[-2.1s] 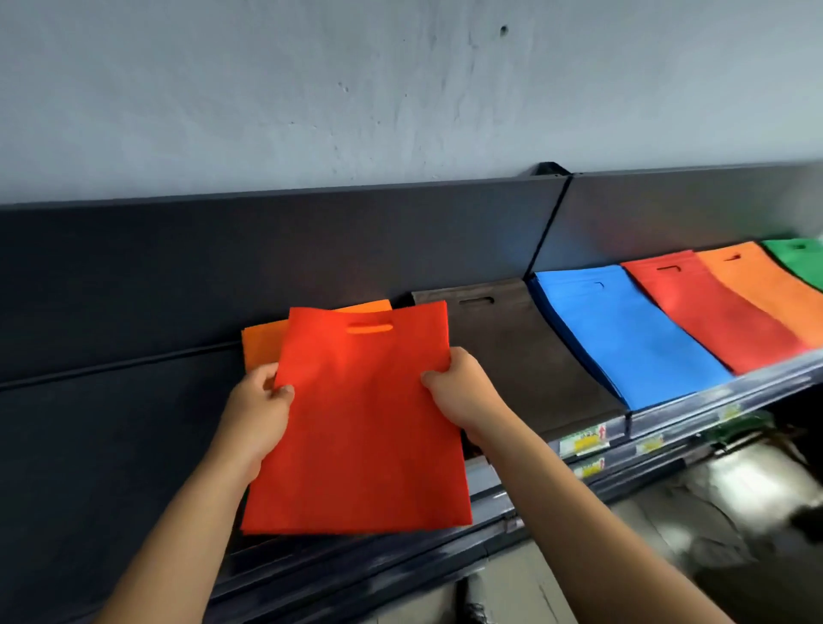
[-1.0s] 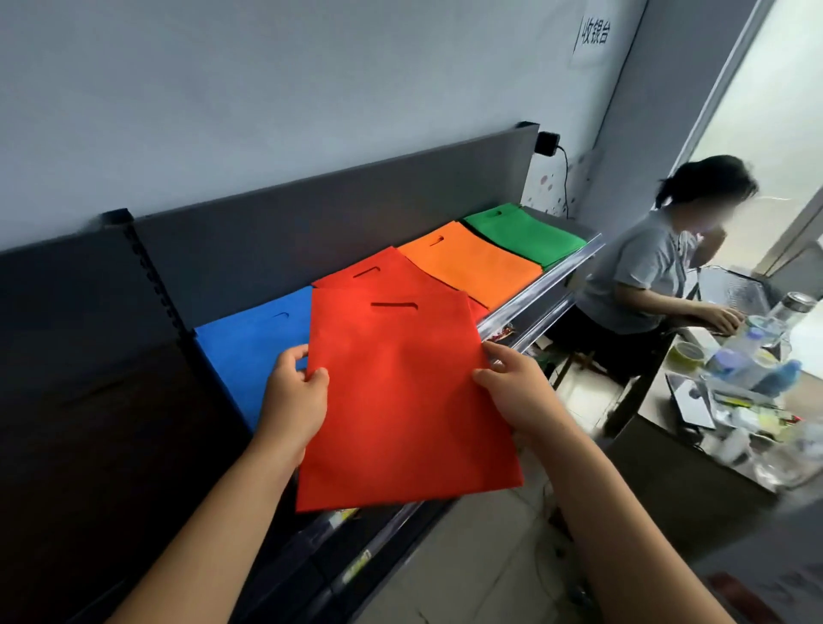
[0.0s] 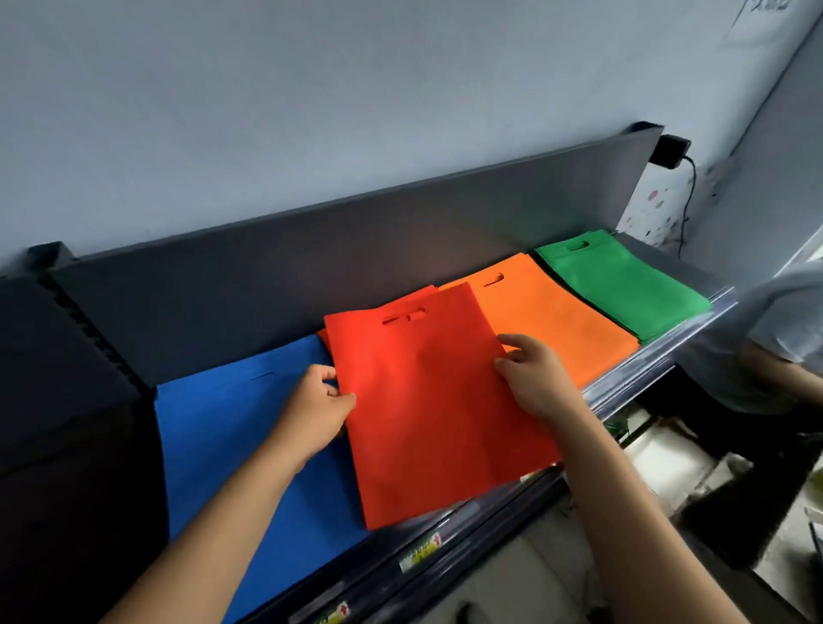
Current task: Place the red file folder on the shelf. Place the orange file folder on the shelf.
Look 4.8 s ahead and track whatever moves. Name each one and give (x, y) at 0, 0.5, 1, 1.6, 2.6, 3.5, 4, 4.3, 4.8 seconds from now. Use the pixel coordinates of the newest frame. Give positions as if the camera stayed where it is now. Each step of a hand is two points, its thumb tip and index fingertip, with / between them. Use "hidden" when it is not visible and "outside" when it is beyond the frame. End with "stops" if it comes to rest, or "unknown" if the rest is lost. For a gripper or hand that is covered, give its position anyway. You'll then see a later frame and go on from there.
red non-woven bags: (435, 404) (445, 380) outside stops
left hand: (352, 395)/(346, 379) (364, 392)/(354, 379) (319, 383)/(283, 378) outside outside outside outside outside outside
right hand: (502, 361)/(497, 339) (480, 321)/(475, 326) (435, 312)/(432, 315) outside outside outside outside outside outside

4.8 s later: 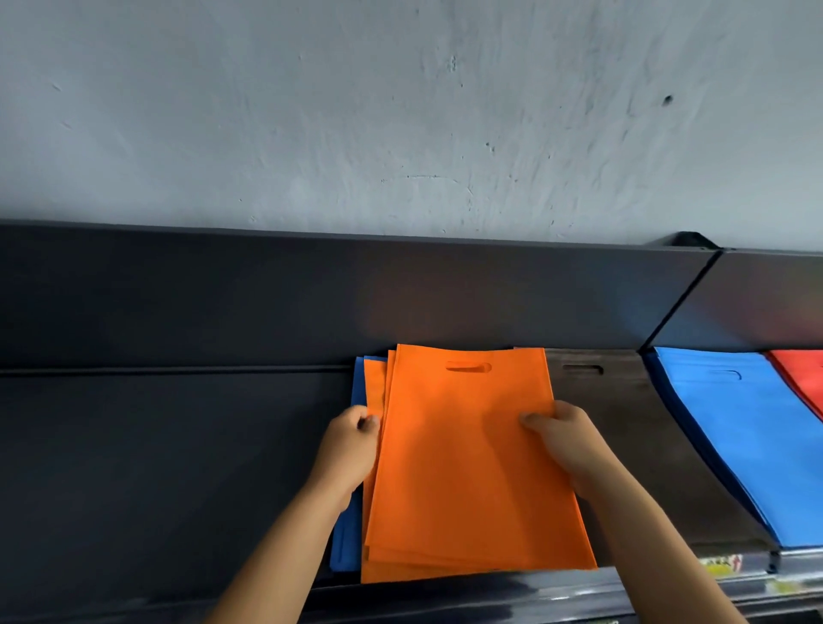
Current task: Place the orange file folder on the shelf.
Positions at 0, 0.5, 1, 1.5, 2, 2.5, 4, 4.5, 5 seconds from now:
orange non-woven bags: (472, 461) (471, 457) (465, 441) (483, 452) (504, 464) (609, 516) outside outside outside
left hand: (376, 410)/(382, 414) (411, 428)/(408, 399) (393, 418)/(400, 395) (418, 431)/(419, 409) (420, 435)/(434, 428) (556, 461)/(559, 421) outside outside outside
right hand: (523, 411)/(522, 406) (521, 428)/(521, 402) (528, 425)/(533, 407) (541, 430)/(536, 415) (573, 447)/(566, 435) (756, 514)/(765, 477) outside outside outside

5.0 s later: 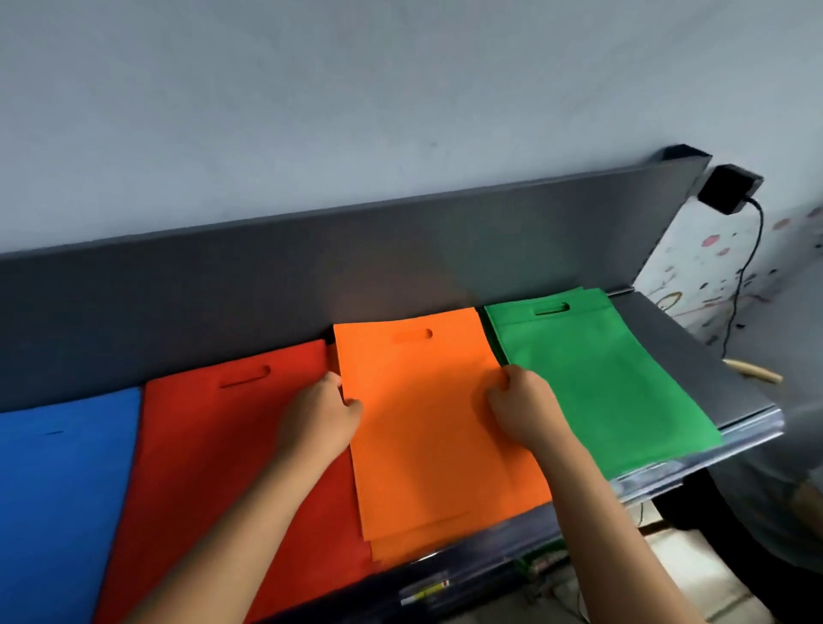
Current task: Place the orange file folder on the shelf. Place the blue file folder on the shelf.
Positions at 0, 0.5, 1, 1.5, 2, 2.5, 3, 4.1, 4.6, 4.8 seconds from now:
orange non-woven bags: (427, 427) (380, 359) stops
left hand: (355, 401)/(347, 391) (301, 398)/(281, 373) outside unknown
right hand: (499, 394)/(503, 397) (408, 381)/(412, 348) outside outside outside outside outside outside outside outside

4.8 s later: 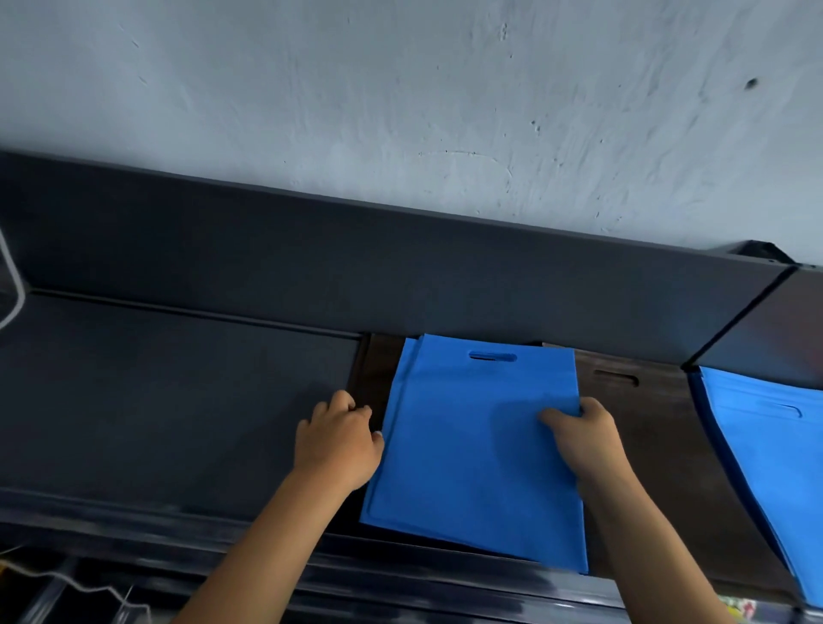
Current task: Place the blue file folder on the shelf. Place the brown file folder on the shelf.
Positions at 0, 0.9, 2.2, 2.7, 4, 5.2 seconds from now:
blue non-woven bags: (481, 448) (502, 469) (786, 495) (780, 493) (801, 483) (801, 483)
dark brown non-woven bags: (377, 373) (377, 373) (377, 373) (377, 373) (377, 373) (497, 434)
left hand: (381, 425)/(368, 402) (430, 406)/(432, 415) (807, 500)/(773, 437) (782, 480)/(806, 485) (383, 392)/(380, 371) (431, 395)/(425, 353)
right hand: (545, 411)/(552, 408) (579, 456)/(581, 418) outside outside (512, 415)/(518, 387) (570, 394)/(591, 362)

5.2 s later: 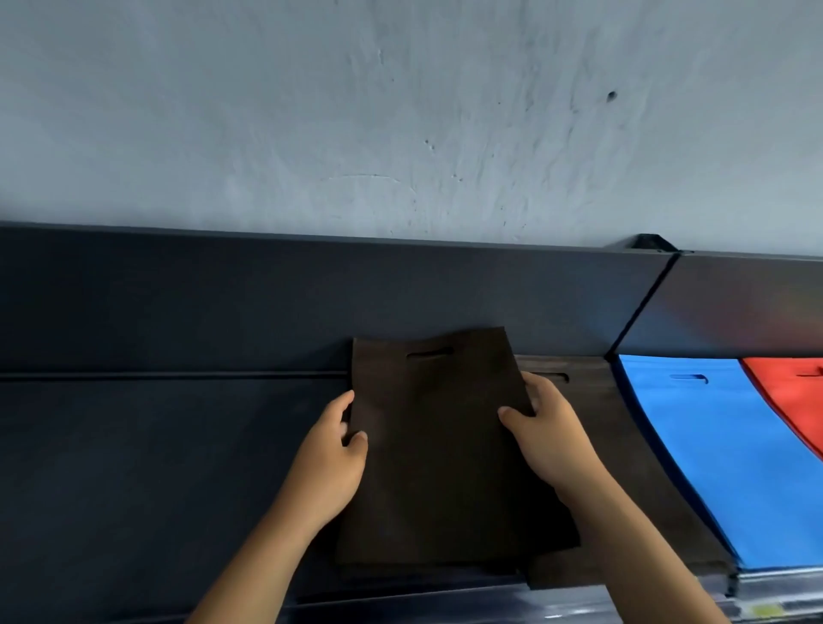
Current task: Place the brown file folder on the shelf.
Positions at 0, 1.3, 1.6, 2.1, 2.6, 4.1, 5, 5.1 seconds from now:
dark brown non-woven bags: (444, 453) (581, 444) (583, 438) (587, 383) (606, 368) (623, 331) (556, 465) (556, 461)
thick stack of dark brown bags: (624, 470) hidden hidden (601, 268) (621, 292) (648, 243) hidden hidden
left hand: (363, 428)/(353, 384) (553, 428)/(528, 419) (601, 436)/(554, 437) (540, 370)/(532, 353) (541, 365)/(560, 337) (544, 328)/(557, 298) (501, 418)/(476, 421) (504, 412)/(481, 419)
right hand: (502, 403)/(519, 367) (637, 428)/(642, 406) (630, 430)/(640, 405) (632, 383)/(615, 375) (647, 377)/(639, 367) (652, 331)/(646, 328) (575, 402)/(585, 415) (575, 397)/(589, 407)

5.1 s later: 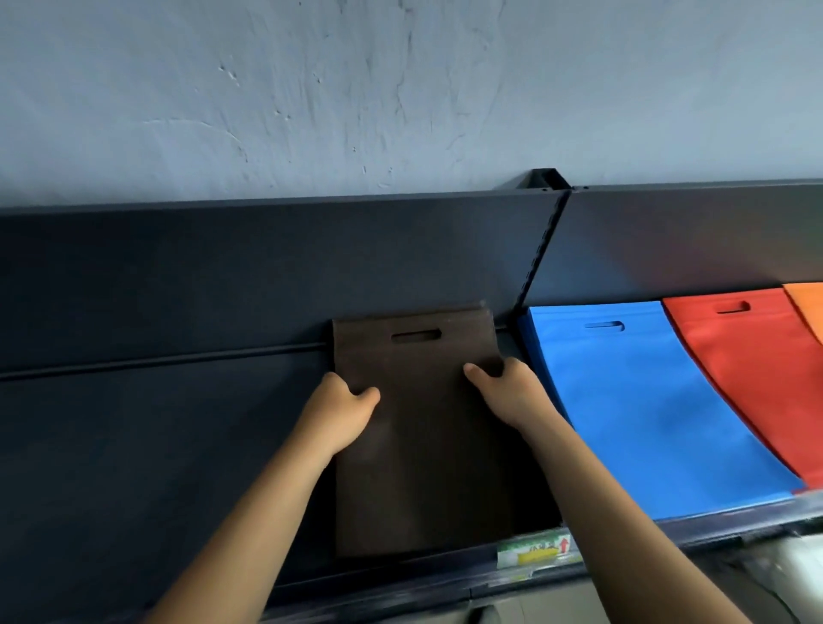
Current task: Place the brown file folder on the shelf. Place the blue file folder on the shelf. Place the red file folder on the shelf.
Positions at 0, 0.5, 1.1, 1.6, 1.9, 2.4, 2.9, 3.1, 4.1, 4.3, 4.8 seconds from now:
red non-woven bags: (759, 371) (759, 371) (759, 371) (759, 371) (759, 371) (759, 371) (759, 371) (759, 371) (759, 371) (759, 371) outside
blue non-woven bags: (643, 409) (643, 409) (656, 415) (644, 407) (662, 338) (701, 310) (661, 389) (622, 426) (620, 413) stops
thick stack of blue bags: hidden hidden hidden hidden (647, 210) (682, 229) hidden hidden hidden hidden hidden
left hand: (378, 387)/(358, 394) (383, 370)/(350, 335) (596, 365)/(569, 376) (599, 359)/(588, 341) (626, 321)/(599, 277) (625, 323)/(619, 299) (592, 346)/(582, 349) (572, 378)/(542, 381) (675, 351)/(662, 336) (712, 352)/(671, 337) (762, 348)/(735, 348)
right hand: (466, 361)/(491, 367) (519, 356)/(544, 349) (658, 373)/(686, 386) (660, 365)/(661, 363) (705, 306)/(672, 291) (742, 300)/(740, 281) (680, 323)/(668, 329) (634, 355)/(634, 366) (753, 331)/(748, 327) (760, 335)/(754, 333) (770, 351)/(776, 357)

